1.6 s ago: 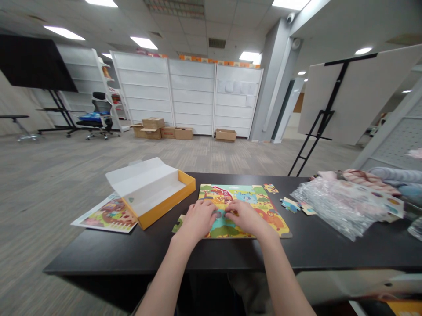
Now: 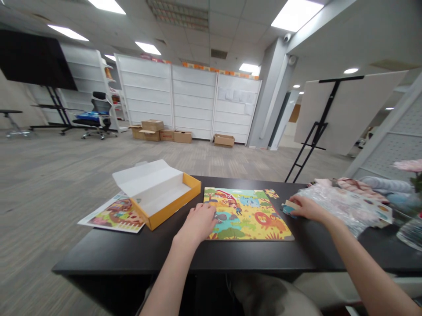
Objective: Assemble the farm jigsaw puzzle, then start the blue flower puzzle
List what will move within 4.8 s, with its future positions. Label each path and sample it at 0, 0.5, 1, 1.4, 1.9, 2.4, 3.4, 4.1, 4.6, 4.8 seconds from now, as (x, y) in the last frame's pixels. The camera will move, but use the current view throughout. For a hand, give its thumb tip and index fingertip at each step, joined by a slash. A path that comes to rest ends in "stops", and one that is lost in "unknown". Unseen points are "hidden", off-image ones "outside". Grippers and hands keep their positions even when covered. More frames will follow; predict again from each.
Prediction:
blue elephant puzzle piece: (289, 208) (268, 190) (243, 190) (241, 189) (242, 191) stops
blue and green puzzle piece: (291, 208) (291, 208) (291, 208) (291, 208) (291, 208) (291, 208) (291, 208) (291, 210) (276, 193) (258, 186)
right hand: (292, 212)/(289, 204) (269, 186)/(269, 183) (245, 186)/(244, 185) (244, 191)/(240, 185) (246, 193)/(239, 187) (247, 195)/(239, 192) (271, 193)/(271, 193) (287, 211)/(282, 203) (274, 186)/(276, 186) (259, 181)/(260, 181)

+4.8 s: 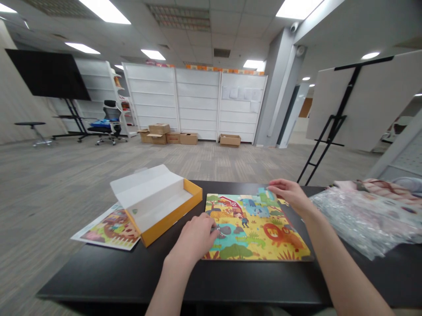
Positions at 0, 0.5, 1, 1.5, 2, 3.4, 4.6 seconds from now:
blue and green puzzle piece: (266, 196) (238, 215) (241, 213) (236, 209) (260, 195) (260, 201) (259, 202)
left hand: (216, 230)/(215, 231) (236, 230)/(230, 205) (231, 227)/(229, 208) (228, 224)/(226, 205) (227, 227)/(224, 220) (221, 234)/(220, 231) (220, 235)/(219, 231)
right hand: (268, 188)/(268, 186) (240, 206)/(240, 203) (239, 202)/(238, 203) (239, 215)/(236, 208) (260, 187)/(257, 187) (260, 200)/(254, 197) (293, 199)/(289, 199)

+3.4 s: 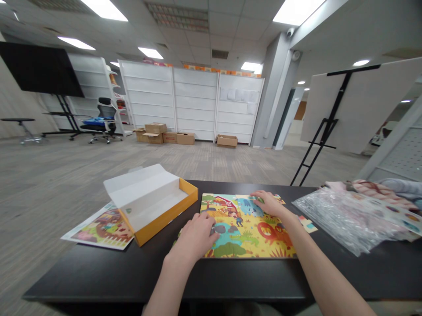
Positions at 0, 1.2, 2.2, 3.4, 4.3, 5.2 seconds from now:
yellow patterned puzzle piece: (279, 199) (279, 199) (248, 202) (237, 210) hidden hidden
red barn puzzle piece: (308, 225) (308, 225) (308, 225) (308, 225) (308, 224) (265, 191)
right hand: (255, 200)/(249, 197) (286, 199)/(283, 199) (246, 198)/(244, 190) (236, 209)/(235, 207) (310, 226)/(314, 228) (265, 189)/(263, 183)

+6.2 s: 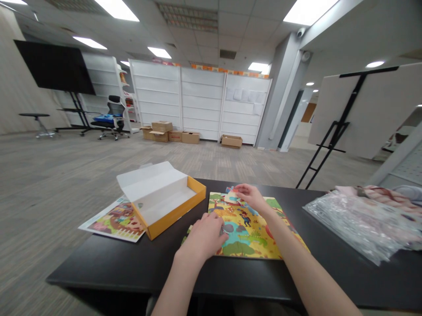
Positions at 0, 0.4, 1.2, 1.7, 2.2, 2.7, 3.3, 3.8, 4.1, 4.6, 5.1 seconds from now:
green and cream puzzle piece: (188, 233) (188, 233) (188, 233) (188, 233) (188, 233) (188, 233) (188, 233) (191, 241) (198, 221) (226, 194) (229, 194)
left hand: (225, 234)/(223, 230) (224, 234)/(223, 230) (224, 236)/(223, 230) (224, 236)/(223, 231) (225, 236)/(224, 230) (225, 237)/(224, 231) (193, 234)/(195, 217) (188, 248)/(190, 229) (193, 214)/(198, 210) (207, 217)/(208, 209) (209, 220)/(206, 221)
right hand: (235, 194)/(235, 190) (236, 194)/(234, 187) (240, 193)/(242, 192) (240, 195)/(239, 190) (241, 196)/(239, 191) (246, 189)/(243, 186) (240, 197)/(239, 196) (242, 196)/(240, 196) (233, 196)/(233, 196) (228, 196)/(229, 189) (230, 195)/(232, 191)

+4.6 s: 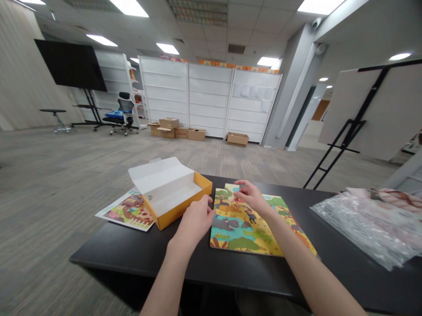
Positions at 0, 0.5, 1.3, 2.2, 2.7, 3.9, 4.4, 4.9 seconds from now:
yellow puzzle box with white lid: (173, 193) (173, 193) (173, 193) (173, 193) (173, 193) (173, 193) (173, 193) (182, 185)
farm jigsaw puzzle board: (255, 221) (255, 221) (255, 221) (255, 221) (255, 221) (274, 219) stops
left hand: (212, 212)/(214, 205) (215, 215)/(211, 216) (216, 215)/(212, 216) (217, 217)/(213, 218) (218, 212)/(216, 210) (245, 213)/(237, 206) (193, 197)/(191, 190) (190, 208)/(189, 204)
right hand: (233, 193)/(235, 186) (236, 192)/(237, 188) (235, 196)/(231, 196) (240, 195)/(235, 195) (271, 193)/(266, 192) (303, 216)/(302, 217) (306, 218)/(306, 217) (269, 210)/(265, 206)

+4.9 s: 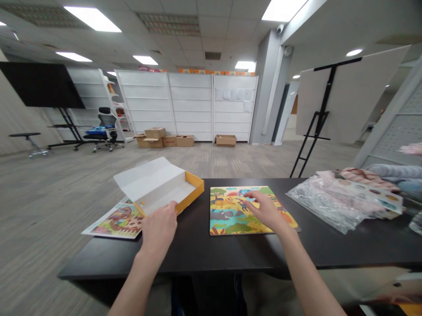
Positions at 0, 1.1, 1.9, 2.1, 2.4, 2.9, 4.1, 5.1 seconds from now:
yellow puzzle box with white lid: (164, 190) (161, 211) stops
bunch of green and blue puzzle pieces: (229, 227) (229, 227) (231, 221) (229, 223) (229, 224) (228, 224) (224, 215) (186, 220)
left hand: (173, 210)/(174, 207) (222, 236)/(220, 212) (222, 229)/(223, 217) (221, 233)/(223, 217) (220, 237)/(225, 217) (219, 236)/(226, 216) (228, 227)/(228, 206) (203, 202)/(203, 196)
right hand: (245, 201)/(243, 198) (239, 239)/(233, 219) (236, 229)/(231, 220) (236, 230)/(232, 224) (238, 235)/(233, 220) (238, 236)/(230, 218) (231, 227)/(226, 207) (250, 210)/(248, 207)

